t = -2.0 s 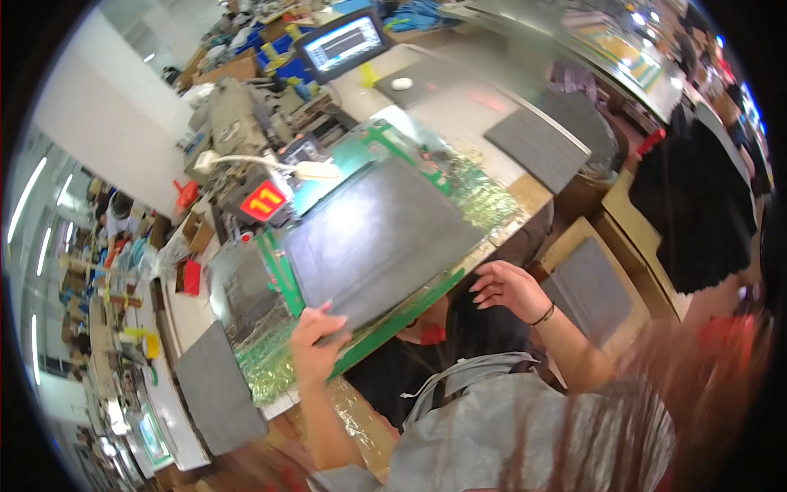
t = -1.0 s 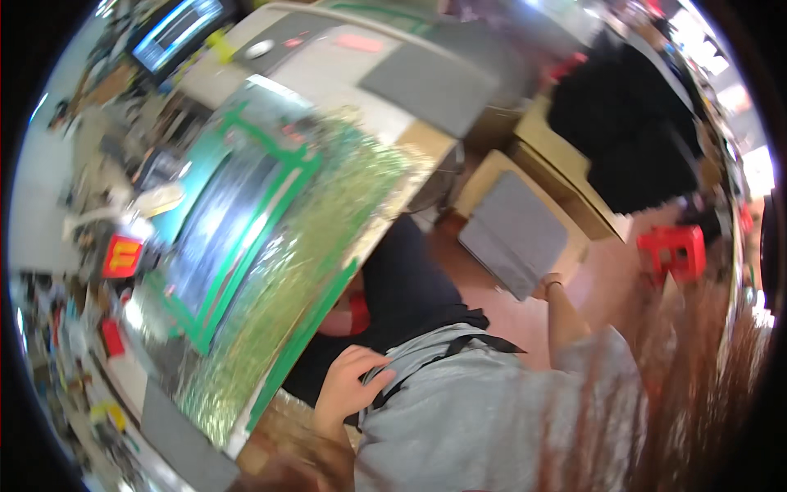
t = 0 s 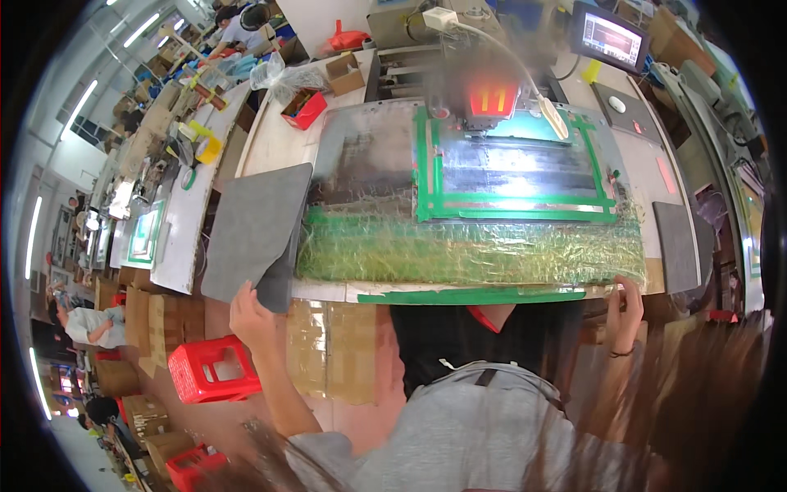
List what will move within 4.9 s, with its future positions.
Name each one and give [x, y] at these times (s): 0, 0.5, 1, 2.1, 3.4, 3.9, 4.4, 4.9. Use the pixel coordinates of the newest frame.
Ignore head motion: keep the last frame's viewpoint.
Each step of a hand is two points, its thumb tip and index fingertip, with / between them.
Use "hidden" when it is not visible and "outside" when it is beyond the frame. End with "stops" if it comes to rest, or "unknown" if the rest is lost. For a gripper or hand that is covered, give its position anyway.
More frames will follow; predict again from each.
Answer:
gray leather sleeve with flap: [256, 231] [254, 217] [274, 248] [544, 214] [522, 189] stops
left hand: [252, 291]/[247, 282] [212, 268]/[213, 266] [225, 331]/[223, 307] [459, 232]/[447, 201] [460, 189]/[449, 176] [452, 162]/[451, 146] [446, 163]/[440, 146] [427, 160]/[425, 142]
right hand: [619, 292]/[619, 278] [570, 282]/[567, 266] [560, 283]/[558, 272] [604, 268]/[603, 244] [602, 220]/[609, 195] [606, 219]/[611, 195] [593, 220]/[599, 192] [582, 217]/[585, 193]

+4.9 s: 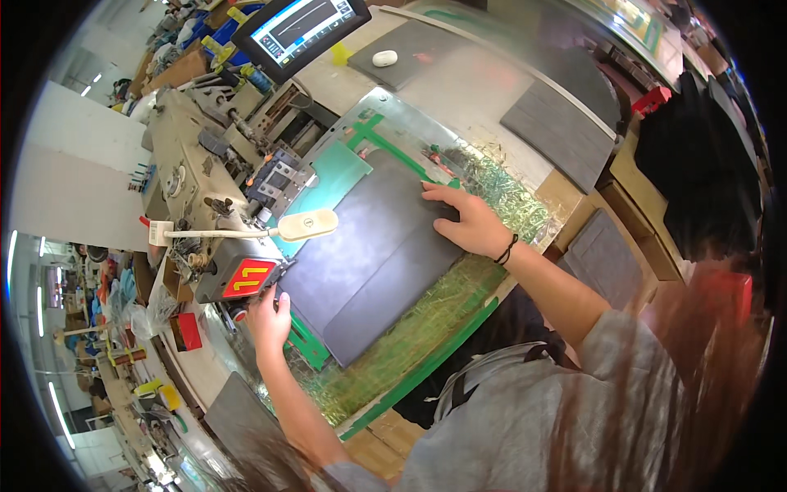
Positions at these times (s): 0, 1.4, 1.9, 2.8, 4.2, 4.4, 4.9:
gray leather sleeve with flap: [369, 258] [381, 250] [369, 267] [374, 274] [373, 273] [380, 264] [372, 263]
gray leather pocket panel: [557, 133] [558, 127] [559, 124] [362, 268] [355, 264] [364, 253] [355, 256]
left hand: [287, 294]/[273, 280] [335, 310]/[331, 295] [336, 304]/[324, 287] [338, 307]/[326, 282] [331, 309]/[322, 277] [346, 289]/[330, 263] [336, 299]/[319, 273]
right hand: [440, 223]/[425, 194] [564, 168]/[561, 152] [579, 161]/[570, 141] [455, 233]/[412, 229] [428, 202]/[395, 200] [432, 194]/[408, 181] [419, 199]/[395, 189]

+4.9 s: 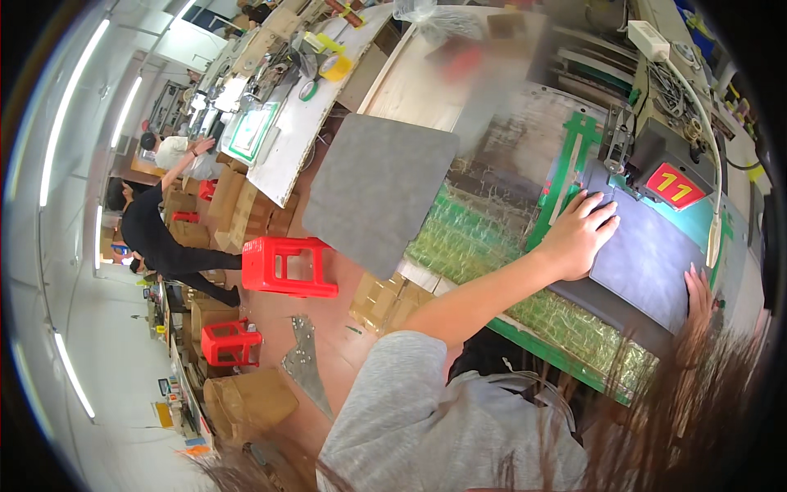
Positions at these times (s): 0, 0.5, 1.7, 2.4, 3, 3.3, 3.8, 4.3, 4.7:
gray leather sleeve with flap: [633, 271] [610, 261] [559, 236] [565, 239] [590, 250] [601, 256] [619, 271] [641, 279] [648, 282]
gray leather pocket panel: [643, 256] [616, 249] [567, 224] [574, 228] [598, 240] [608, 246] [627, 262] [648, 270] [655, 271]
left hand: [595, 243]/[615, 218] [557, 226]/[590, 208] [516, 203]/[533, 176] [522, 205]/[538, 176] [542, 211]/[569, 190] [547, 210]/[580, 196] [570, 223]/[601, 208] [593, 236]/[622, 218] [602, 243]/[628, 224]
right hand: [686, 301]/[690, 274] [667, 291]/[668, 263] [625, 263]/[628, 233] [633, 263]/[634, 236] [655, 276]/[653, 248] [665, 280]/[662, 254] [679, 291]/[679, 267] [691, 303]/[693, 277] [694, 314]/[696, 283]

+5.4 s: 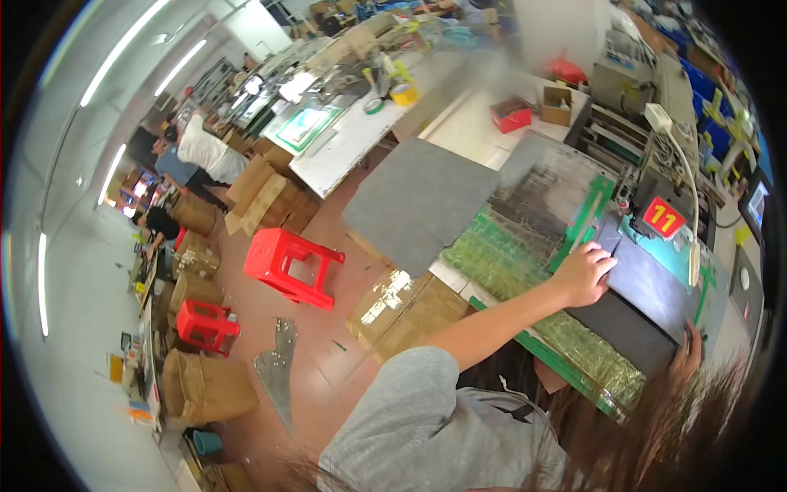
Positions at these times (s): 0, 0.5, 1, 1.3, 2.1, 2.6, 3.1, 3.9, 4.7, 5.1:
gray leather sleeve with flap: [637, 295] [642, 299] [619, 386] [628, 489] outside stops
gray leather sleeve with flap: [418, 203] [418, 203] [418, 203] [418, 203] [418, 203] [433, 178] [583, 318] [632, 312] stops
gray leather pocket panel: [648, 280] [650, 292] [631, 379] outside outside stops
left hand: [605, 282]/[615, 263] [608, 300]/[603, 297] [572, 389]/[568, 388] [555, 469]/[571, 466] [483, 283]/[496, 268] [377, 216]/[374, 207] [572, 364]/[591, 350] [595, 281]/[590, 252] [605, 241]/[609, 222] [604, 247]/[612, 223]
right hand: [689, 340]/[689, 327] [672, 432]/[674, 421] [616, 467]/[630, 448] outside outside [642, 430]/[652, 421] [589, 404]/[612, 375] [667, 371]/[684, 360] stops

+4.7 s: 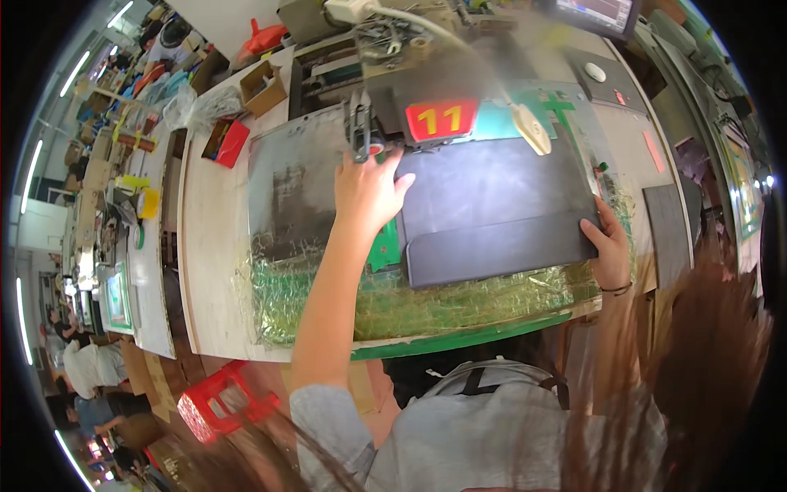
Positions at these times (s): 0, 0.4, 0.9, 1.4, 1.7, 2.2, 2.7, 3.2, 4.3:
gray leather sleeve with flap: [498, 209] [501, 212] [484, 209] [482, 202] [485, 194] [485, 203] [491, 205] [493, 206] [495, 213]
gray leather pocket panel: [668, 231] [668, 231] [668, 231] [668, 231] [668, 231] [668, 229] [667, 230] [506, 210] [503, 198]
left hand: [407, 178]/[395, 155] [411, 184]/[401, 151] [399, 185]/[387, 155] [379, 185]/[362, 164] [423, 228]/[416, 207] [424, 223]/[415, 202] [434, 223]/[428, 199] [435, 234]/[454, 205] [425, 232]/[437, 190]
right hand: [583, 223]/[587, 196] [587, 224]/[589, 198] [576, 223]/[588, 190] [565, 220]/[572, 189] [562, 219]/[569, 189] [649, 257]/[653, 247] [664, 268]/[670, 247] [560, 256]/[547, 242] [571, 223]/[549, 194]

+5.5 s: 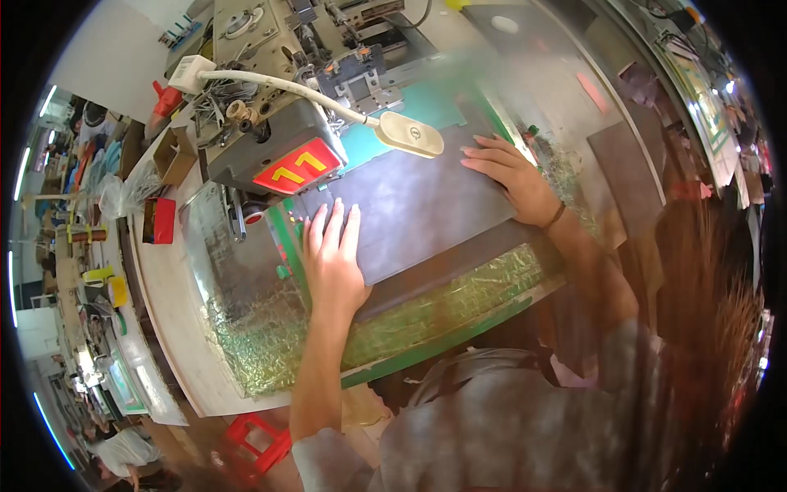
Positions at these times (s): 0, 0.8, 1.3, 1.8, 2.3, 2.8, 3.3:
gray leather sleeve with flap: [424, 221] [422, 218] [417, 220] [417, 222] [414, 221] [426, 220] [446, 207]
gray leather pocket panel: [421, 207] [429, 202] [428, 199] [434, 197] [433, 195] [442, 194] [463, 184]
left hand: [350, 259]/[354, 208] [351, 253]/[343, 215] [341, 254]/[342, 216] [349, 255]/[338, 218] [350, 259]/[336, 220] [360, 257]/[346, 214] [382, 246]/[368, 201]
right hand: [498, 183]/[466, 162] [485, 183]/[457, 165] [479, 190]/[453, 167] [476, 191]/[454, 169] [473, 189]/[452, 169] [486, 182]/[465, 164] [504, 174]/[480, 155]

